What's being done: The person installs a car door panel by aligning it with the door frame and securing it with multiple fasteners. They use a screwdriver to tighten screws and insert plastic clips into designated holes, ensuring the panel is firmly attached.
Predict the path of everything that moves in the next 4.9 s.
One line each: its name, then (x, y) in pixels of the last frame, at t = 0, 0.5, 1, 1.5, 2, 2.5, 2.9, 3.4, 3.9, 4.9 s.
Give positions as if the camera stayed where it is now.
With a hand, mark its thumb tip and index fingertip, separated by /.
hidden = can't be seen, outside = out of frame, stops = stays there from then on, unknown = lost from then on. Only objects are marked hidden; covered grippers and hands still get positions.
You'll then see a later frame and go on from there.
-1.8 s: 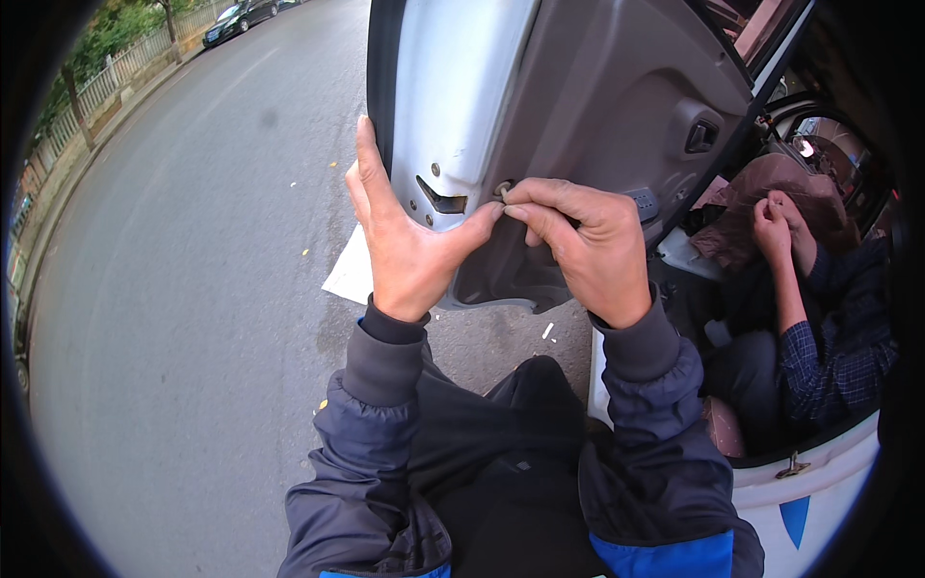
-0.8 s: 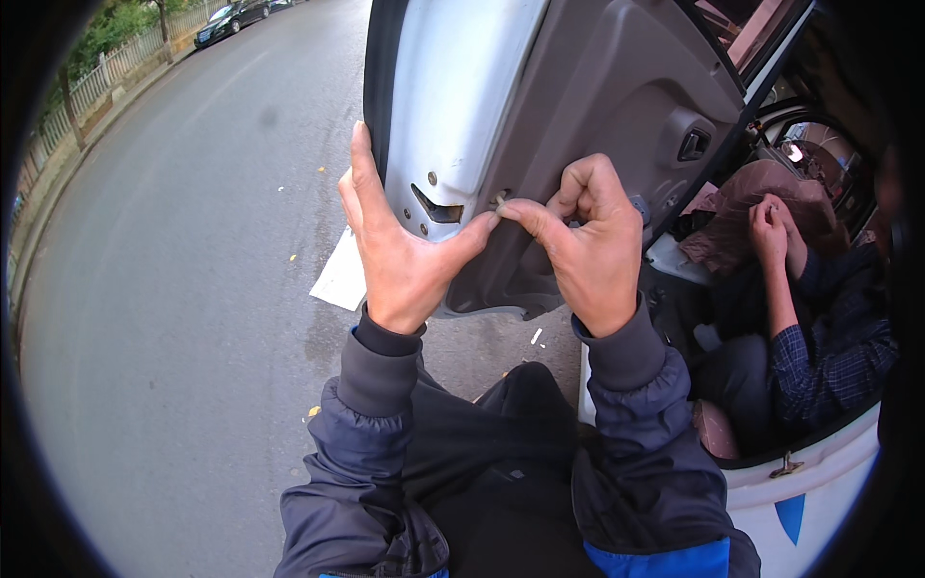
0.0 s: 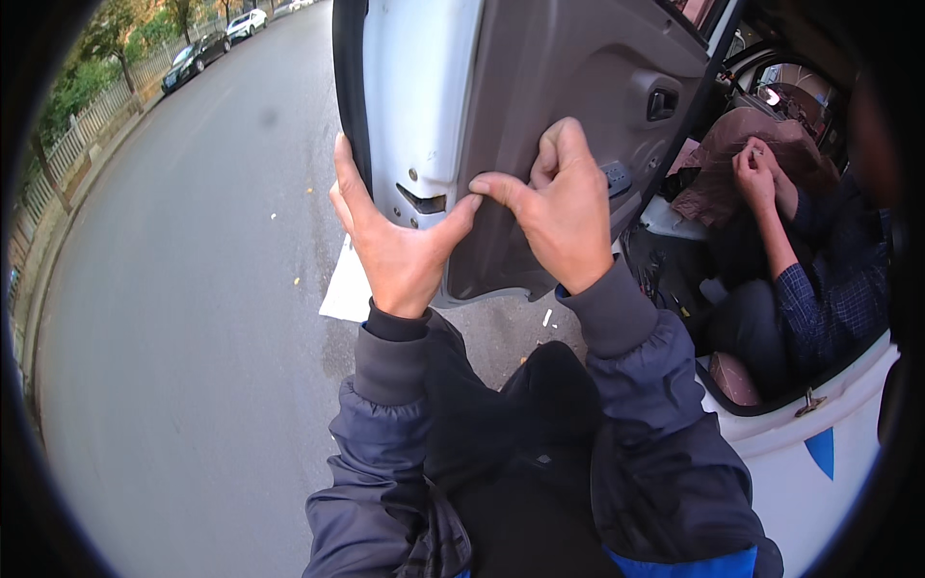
car door with grey-brown inner panel: (571, 94) (556, 96) (505, 119) (473, 141) (450, 150) (453, 123) (536, 118) (512, 101) (503, 98) (510, 112)
left hand: (469, 201)/(338, 138) (444, 164)/(321, 121) (356, 166)/(320, 145) (288, 187)/(269, 205) (311, 184)/(290, 189) (329, 181)/(304, 174) (442, 189)/(343, 125) (422, 151)/(339, 108) (420, 150)/(337, 112) (420, 164)/(332, 126)
right hand: (490, 181)/(550, 168) (510, 249)/(524, 219) (573, 279)/(583, 266) (664, 301)/(666, 304) (656, 304)/(663, 308) (642, 286)/(652, 279) (610, 286)/(609, 277) (608, 262)/(608, 263) (684, 241)/(688, 237) (749, 196)/(752, 182)

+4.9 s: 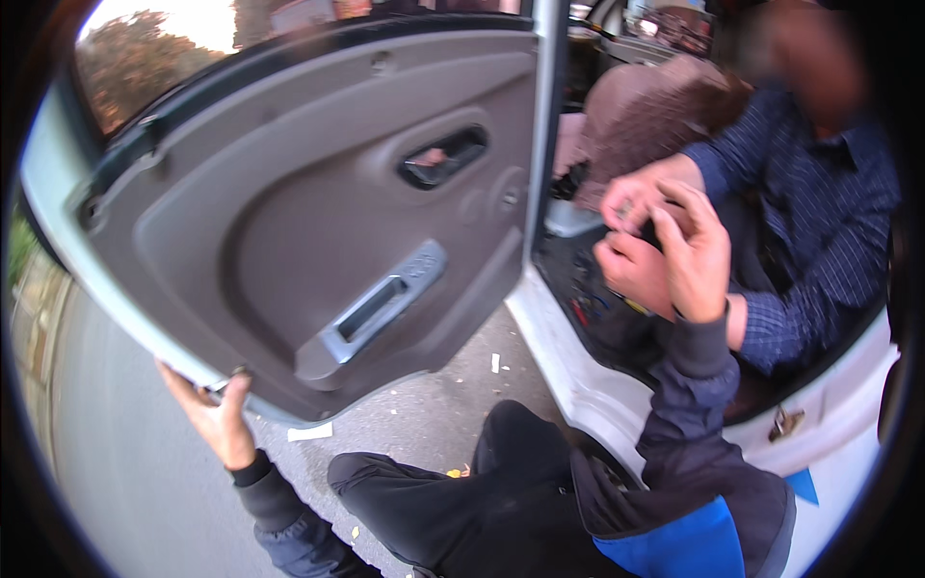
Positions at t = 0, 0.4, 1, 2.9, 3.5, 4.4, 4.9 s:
car door with grey-brown inner panel: (332, 217) (328, 211) (311, 205) (330, 276) stops
beige plastic panel clip: hidden hidden hidden hidden (500, 406) (537, 370) (477, 419)
small beige clip locking pin: hidden hidden hidden hidden hidden (407, 431) (456, 397)
left hand: (239, 375)/(163, 351) (242, 373)/(163, 350) (228, 368)/(165, 348) (483, 408)/(498, 447) (480, 396)/(505, 434) (385, 420)/(423, 450) (440, 395)/(463, 399)
right hand: (662, 212)/(662, 187) (652, 206)/(648, 179) (642, 224)/(639, 198) (510, 417)/(517, 432) (509, 403)/(511, 417) (541, 364)/(541, 388) (495, 420)/(479, 393)

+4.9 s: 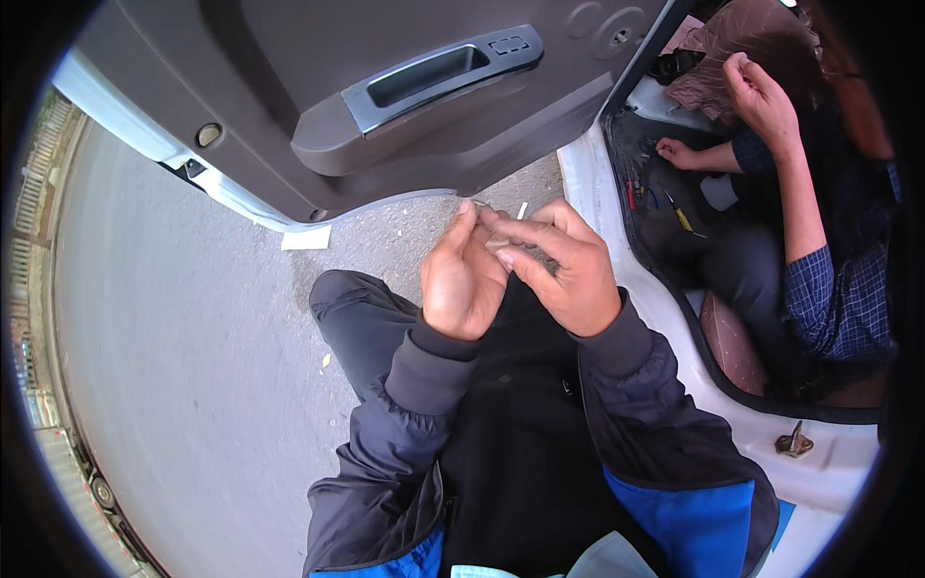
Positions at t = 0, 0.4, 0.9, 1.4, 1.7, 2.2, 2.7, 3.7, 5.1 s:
car door with grey-brown inner panel: (361, 22) (361, 22) (361, 22) (361, 22) outside outside outside outside outside
beige plastic panel clip: (497, 244) (513, 227) (515, 167) hidden hidden hidden hidden hidden hidden
left hand: (460, 203)/(487, 216) (487, 224)/(506, 251) (449, 193)/(478, 233) unknown
right hand: (517, 254)/(510, 212) (523, 247)/(517, 218) (543, 183)/(543, 153) unknown

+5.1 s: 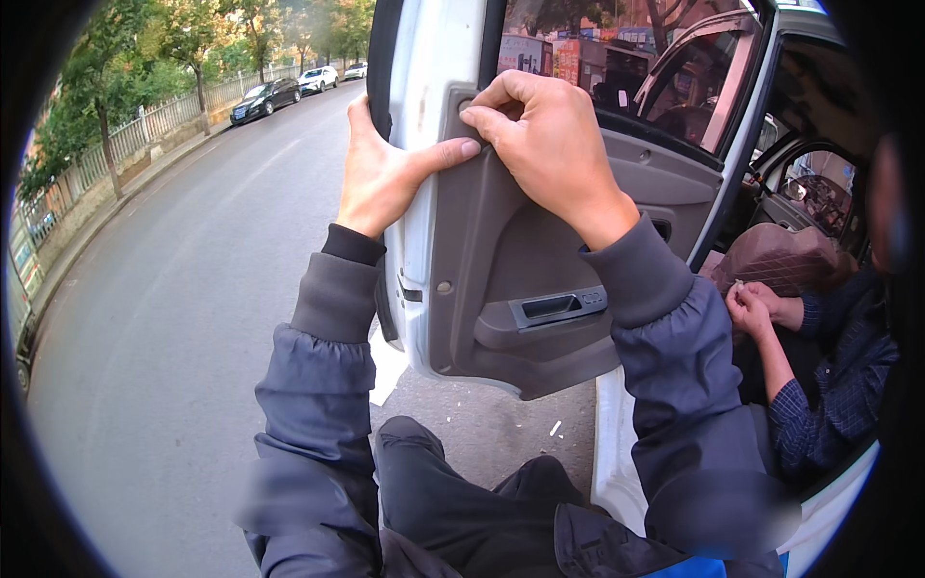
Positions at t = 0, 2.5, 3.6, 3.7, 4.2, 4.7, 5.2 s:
car door with grey-brown inner panel: (549, 238) (510, 217) (567, 225) stops
beige plastic panel clip: hidden (717, 274) (726, 262) (702, 261) (629, 294) (652, 169) (637, 155)
left hand: (473, 148)/(390, 98) (352, 106)/(358, 92) (564, 369)/(557, 336) (584, 353)/(579, 327) (619, 280)/(632, 293) (536, 261)/(546, 239) (378, 131)/(338, 103)
right hand: (479, 111)/(483, 111) (596, 366)/(595, 364) (732, 271)/(734, 257) (712, 273)/(714, 254) (641, 307)/(641, 283) (659, 180)/(657, 168) (644, 165)/(641, 155)

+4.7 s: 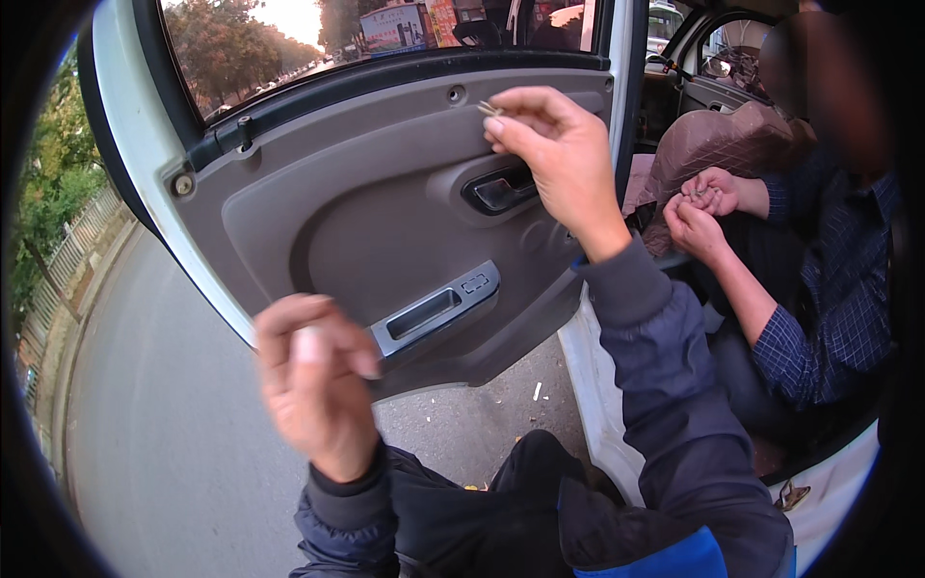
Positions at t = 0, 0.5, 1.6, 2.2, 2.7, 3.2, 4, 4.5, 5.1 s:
car door with grey-brown inner panel: (397, 231) (397, 231) (395, 231) (396, 232) (390, 225) (375, 233) (358, 274) (358, 243) (380, 239)
beige plastic panel clip: (488, 108) (461, 98) (457, 96) stops
beige plastic panel clip: hidden hidden hidden hidden hidden hidden hidden (585, 296) (510, 410)
left hand: (299, 341)/(318, 297) (152, 247)/(133, 222) (184, 235)/(162, 214) (182, 232)/(167, 216) (226, 288)/(175, 258) (197, 288)/(170, 272) (170, 317)/(173, 300) (184, 321)/(169, 301) (493, 399)/(509, 425)
right hand: (495, 121)/(492, 105) (471, 109)/(466, 97) (466, 98)/(496, 85) (572, 228)/(577, 220) (644, 277)/(647, 275) (584, 381)/(581, 380) (633, 321)/(633, 316) (583, 304)/(590, 294) (510, 424)/(512, 402)

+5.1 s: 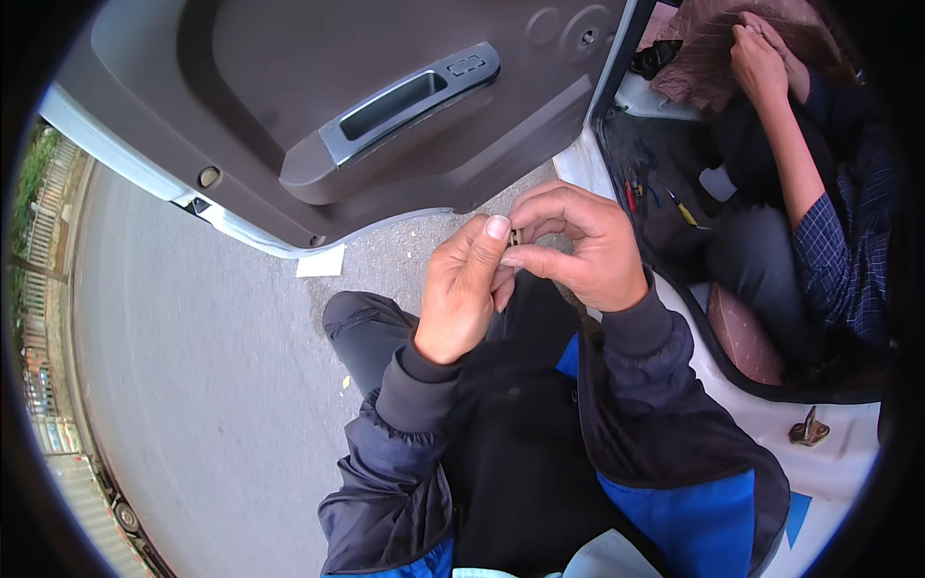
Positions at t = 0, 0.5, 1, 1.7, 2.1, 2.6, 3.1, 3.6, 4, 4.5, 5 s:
car door with grey-brown inner panel: (340, 43) (340, 43) (340, 43) (340, 43) (340, 43) (340, 43) (340, 43) (340, 43) (321, 37) (314, 45) (312, 51)
beige plastic panel clip: (515, 236) (515, 255) (521, 261) (635, 198) (494, 236) (533, 236) (593, 142) (633, 57) (597, 40) stops
small beige clip locking pin: (510, 236) (509, 256) (512, 262) (410, 248) hidden hidden hidden hidden hidden hidden hidden
left hand: (491, 219)/(512, 258) (500, 251)/(507, 274) (490, 245)/(517, 283) (383, 217)/(406, 269) (454, 210)/(480, 256) (472, 246)/(482, 243) (395, 224)/(411, 236) (107, 221)/(82, 213) (130, 175)/(103, 175) (125, 187)/(100, 188) (119, 196)/(99, 194)
right hand: (514, 256)/(518, 224) (521, 280)/(516, 242) (526, 272)/(528, 246) (625, 210)/(640, 184) (515, 252)/(501, 237) (497, 256)/(493, 226) (594, 142)/(591, 136) (631, 57)/(629, 57) (595, 42)/(599, 43) (596, 44)/(597, 43) (599, 41)/(608, 43)

